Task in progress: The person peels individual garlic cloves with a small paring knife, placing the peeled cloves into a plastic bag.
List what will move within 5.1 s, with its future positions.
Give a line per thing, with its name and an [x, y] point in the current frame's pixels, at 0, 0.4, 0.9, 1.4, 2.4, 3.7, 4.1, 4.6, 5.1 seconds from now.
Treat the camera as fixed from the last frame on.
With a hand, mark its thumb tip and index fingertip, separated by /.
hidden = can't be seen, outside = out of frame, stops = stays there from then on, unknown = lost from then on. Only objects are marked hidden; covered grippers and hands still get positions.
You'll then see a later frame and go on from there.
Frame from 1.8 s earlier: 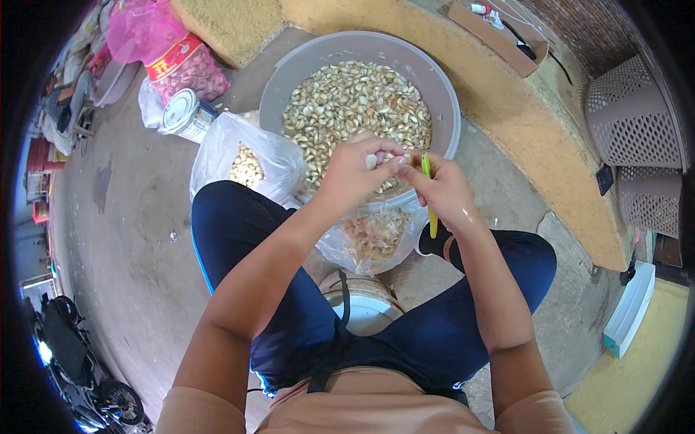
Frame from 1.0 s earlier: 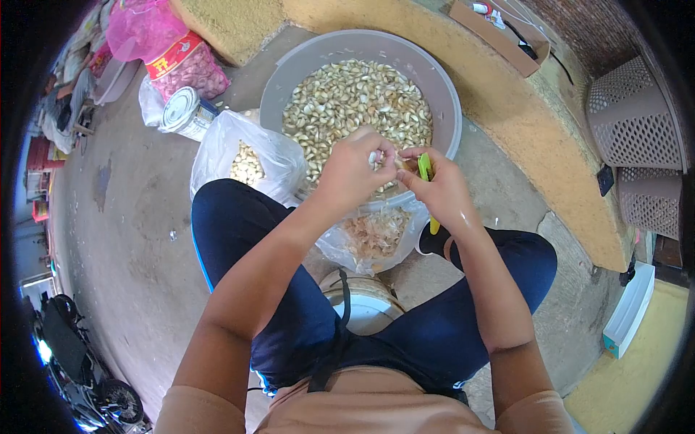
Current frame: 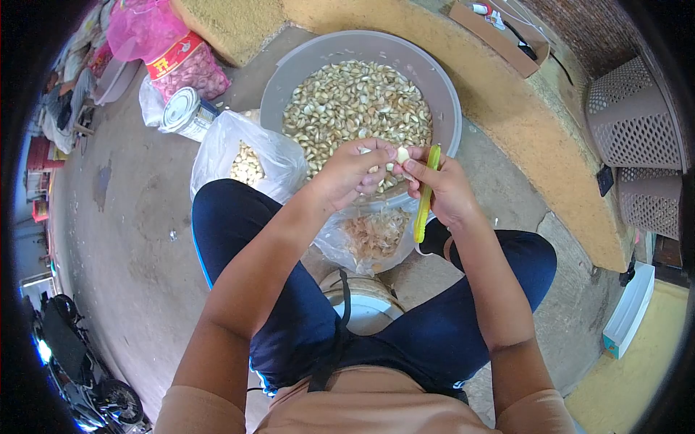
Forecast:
yellow-green paring knife: [427, 193] [419, 200] [428, 193] [431, 190] [427, 190] [441, 188] [420, 170] [410, 171] [429, 192]
garlic clove: [402, 155] [404, 152] [396, 163] [391, 156] [396, 159] [394, 159] [388, 167] [390, 162] [391, 157]
peeled white garlic clove: [367, 153] [371, 170] [367, 155] [362, 154] [370, 158] [371, 157] [373, 163] [383, 174] [367, 153]
left hand: [392, 153]/[393, 157] [390, 156]/[389, 161] [395, 165]/[392, 153] [385, 158]/[385, 165] [400, 164]/[399, 159] [398, 168]/[398, 147] [390, 180]/[396, 144] [384, 180]/[397, 159] [397, 166]/[392, 157]
right hand: [407, 162]/[401, 155] [414, 161]/[404, 153] [403, 166]/[398, 157] [396, 172]/[403, 158] [401, 168]/[403, 166] [420, 152]/[417, 158] [398, 171]/[402, 159] [393, 177]/[402, 172] [409, 162]/[406, 166]

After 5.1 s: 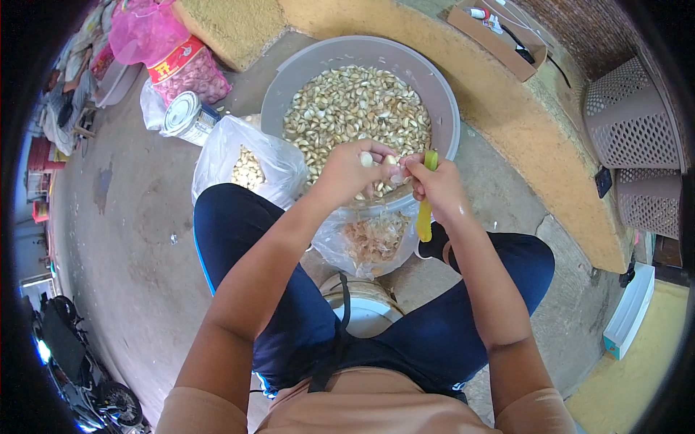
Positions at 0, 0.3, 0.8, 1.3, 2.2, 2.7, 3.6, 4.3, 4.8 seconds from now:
yellow-green paring knife: [427, 196] [404, 195] [414, 198] [426, 202] [425, 201] [425, 202] [402, 217] [387, 226] [413, 207]
garlic clove: [390, 162] [386, 165] [391, 165] [384, 157] [399, 160] [403, 166] [379, 144] hidden hidden
peeled white garlic clove: [366, 158] [357, 154] [357, 153] [352, 148] [375, 162] [385, 169] [351, 146] hidden hidden
left hand: [395, 170]/[390, 162] [380, 152]/[386, 154] [383, 153]/[396, 148] [376, 148]/[388, 138] [404, 163]/[403, 158] [404, 174]/[402, 158] [375, 142]/[382, 140] [249, 151]/[240, 148] [341, 139]/[350, 148]
right hand: [407, 167]/[404, 171] [394, 211]/[398, 205] [397, 229]/[396, 226] [402, 169]/[397, 172] [408, 169]/[407, 172] [411, 166]/[408, 174] [405, 226]/[410, 221] [391, 239]/[394, 227] [389, 188]/[393, 185]

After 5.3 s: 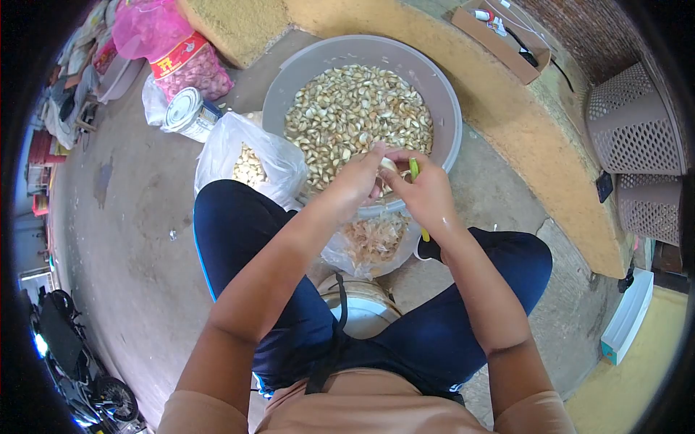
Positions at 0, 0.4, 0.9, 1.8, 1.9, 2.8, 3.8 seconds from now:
yellow-green paring knife: [418, 195] [427, 195] [425, 195] [428, 200] [427, 200] [446, 198] [433, 201]
large garlic clove: [388, 165] [393, 164] [394, 163] [397, 167] [396, 169] [427, 156] [407, 165]
left hand: [380, 148]/[400, 161] [381, 166]/[382, 155] [380, 160]/[377, 155] [388, 167]/[392, 168] [386, 168]/[391, 171] [392, 215]/[390, 214] [395, 171]/[392, 165]
right hand: [384, 173]/[393, 159] [393, 175]/[398, 159] [390, 176]/[395, 161] [399, 171]/[396, 165] [399, 174]/[395, 168] [433, 154]/[432, 153] [409, 158]/[409, 171]

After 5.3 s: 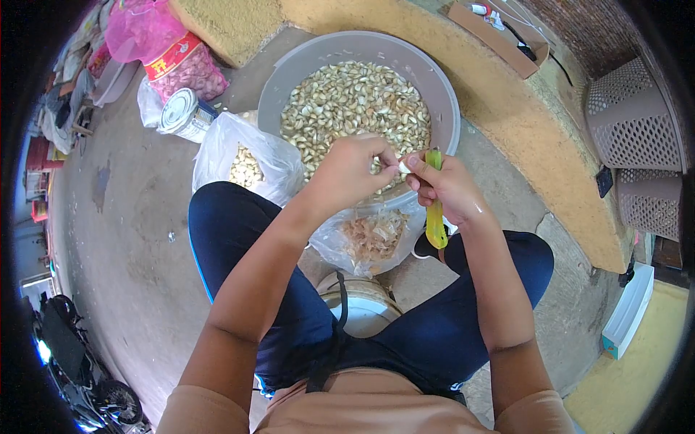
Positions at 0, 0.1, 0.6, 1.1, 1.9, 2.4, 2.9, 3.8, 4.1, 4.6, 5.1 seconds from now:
yellow-green paring knife: [434, 200] [433, 200] [434, 200] [435, 198] [427, 201] [429, 200] [438, 174] [440, 189] [442, 169] [433, 192] [435, 169]
large garlic clove: [404, 167] [404, 167] [405, 166] [410, 153] [409, 148] [410, 150] [400, 152] [399, 148] [400, 150] [391, 150] [400, 161]
left hand: [393, 171]/[392, 162] [391, 171]/[390, 165] [393, 163]/[390, 159] [397, 156]/[396, 142] [396, 162]/[396, 157] [398, 155]/[396, 147] [395, 155]/[392, 148] [393, 147]/[393, 144] [391, 148]/[395, 152] [383, 144]/[389, 156] [397, 157]/[398, 162]
right hand: [409, 157]/[410, 172] [408, 160]/[408, 173] [415, 159]/[405, 162] [421, 160]/[408, 144] [414, 155]/[408, 155] [418, 153]/[411, 152] [404, 163]/[417, 160] [410, 159]/[416, 148] [412, 160]/[413, 154] [403, 166]/[405, 164] [412, 161]/[416, 158]

